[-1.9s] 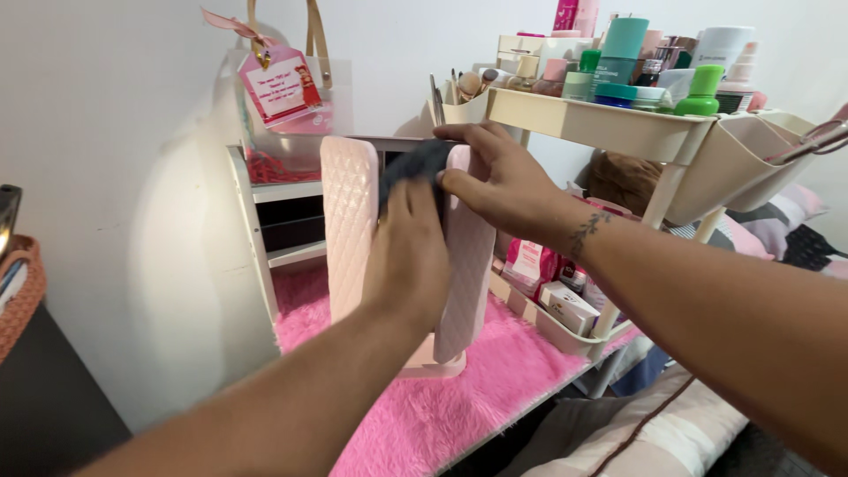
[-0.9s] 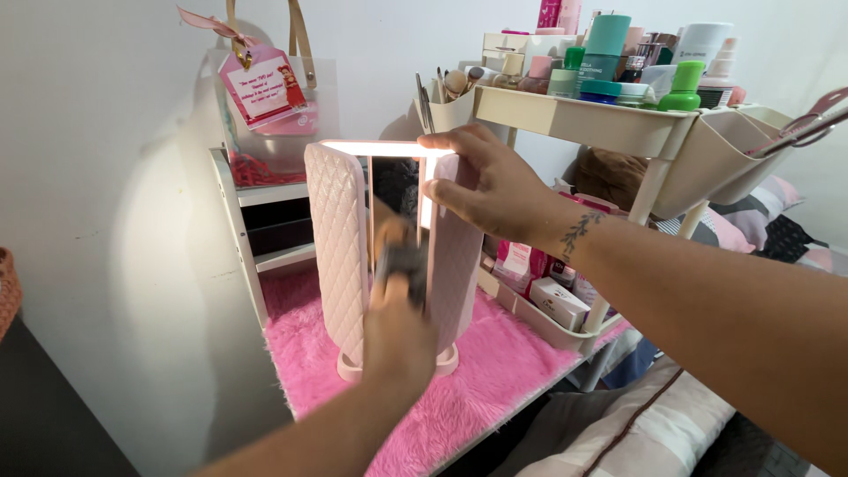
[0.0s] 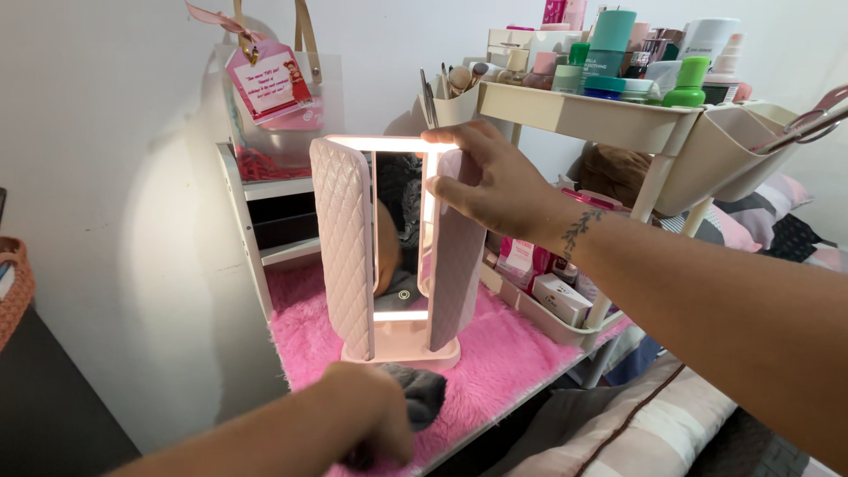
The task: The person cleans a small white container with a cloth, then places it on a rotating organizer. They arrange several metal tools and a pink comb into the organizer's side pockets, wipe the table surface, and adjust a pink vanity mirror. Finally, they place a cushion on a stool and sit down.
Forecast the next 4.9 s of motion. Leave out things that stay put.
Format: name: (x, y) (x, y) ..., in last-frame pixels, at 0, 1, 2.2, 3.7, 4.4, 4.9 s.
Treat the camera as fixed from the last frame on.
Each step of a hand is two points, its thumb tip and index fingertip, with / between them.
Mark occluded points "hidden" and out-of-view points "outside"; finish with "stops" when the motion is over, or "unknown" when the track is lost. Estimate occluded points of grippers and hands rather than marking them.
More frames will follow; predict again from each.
pink quilted folding vanity mirror: (398, 246) (398, 247) (398, 247) (401, 245) (400, 239) (351, 200)
dark gray cloth: (408, 400) (419, 422) stops
left hand: (394, 448)/(376, 436) (463, 369)/(389, 299) (462, 362)/(390, 294) (356, 264)/(350, 235) (381, 255)/(357, 237) (348, 214)/(326, 198)
right hand: (434, 186)/(429, 139) (433, 188)/(428, 138) (436, 190)/(427, 140) (456, 265)/(462, 230) (442, 247)/(471, 225) (411, 190)/(429, 181)

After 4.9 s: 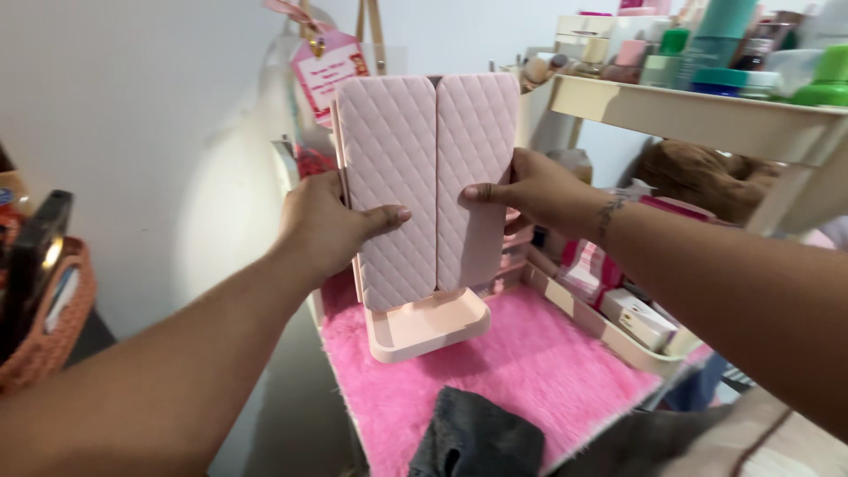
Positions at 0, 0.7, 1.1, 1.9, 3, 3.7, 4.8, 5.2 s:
pink quilted folding vanity mirror: (428, 209) (409, 232) stops
dark gray cloth: (477, 439) (477, 439) (477, 439) (477, 439) (550, 314) (468, 404) outside outside
left hand: (404, 218)/(379, 199) (396, 243)/(365, 233) (396, 245)/(363, 239) (393, 296)/(331, 304) (565, 306)/(554, 294) (476, 374)/(479, 366) outside outside
right hand: (467, 193)/(484, 182) (448, 220)/(452, 201) (453, 220)/(467, 216) (488, 256)/(496, 246) (595, 460)/(585, 410) (586, 471)/(562, 409) outside outside

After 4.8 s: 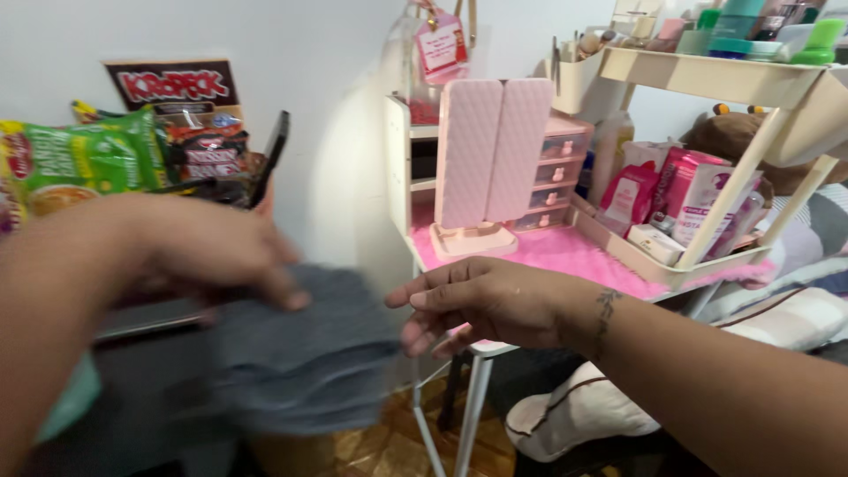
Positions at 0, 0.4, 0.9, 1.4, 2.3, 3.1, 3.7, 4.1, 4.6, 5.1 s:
dark gray cloth: (307, 351) (219, 387) (272, 366) hidden hidden hidden hidden hidden hidden hidden
black plastic chair: (610, 453) (610, 453) (610, 453) (610, 453) (693, 419) (701, 407) (669, 414) (655, 399) stops
beige and white checked cushion: (649, 384) (649, 384) (649, 384) (649, 384) (692, 347) (670, 353) (659, 347) (613, 350) stops
left hand: (308, 313)/(303, 308) (179, 349)/(179, 359) (413, 301)/(403, 307) (546, 302)/(544, 279) (653, 449)/(637, 385) (606, 425)/(606, 409) (610, 469)/(572, 406) (627, 296)/(571, 296) (686, 76)/(672, 185) (638, 13)/(650, 180)
right hand: (425, 296)/(400, 303) (459, 315)/(443, 322) (604, 304)/(616, 340) (723, 343)/(692, 319) (787, 350)/(798, 321) (737, 324)/(756, 315) (737, 307)/(726, 319) (825, 262)/(802, 275) outside outside

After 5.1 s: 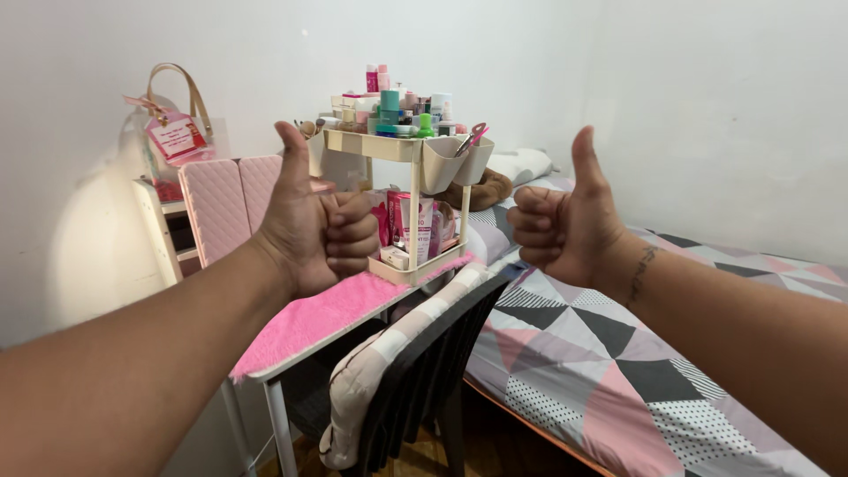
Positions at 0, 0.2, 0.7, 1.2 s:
left hand: (269, 123)/(317, 215) (301, 138)/(329, 234) (302, 142)/(331, 236) (322, 274)/(379, 365)
right hand: (595, 129)/(557, 211) (581, 151)/(558, 231) (584, 165)/(567, 243) (718, 193)/(581, 231)

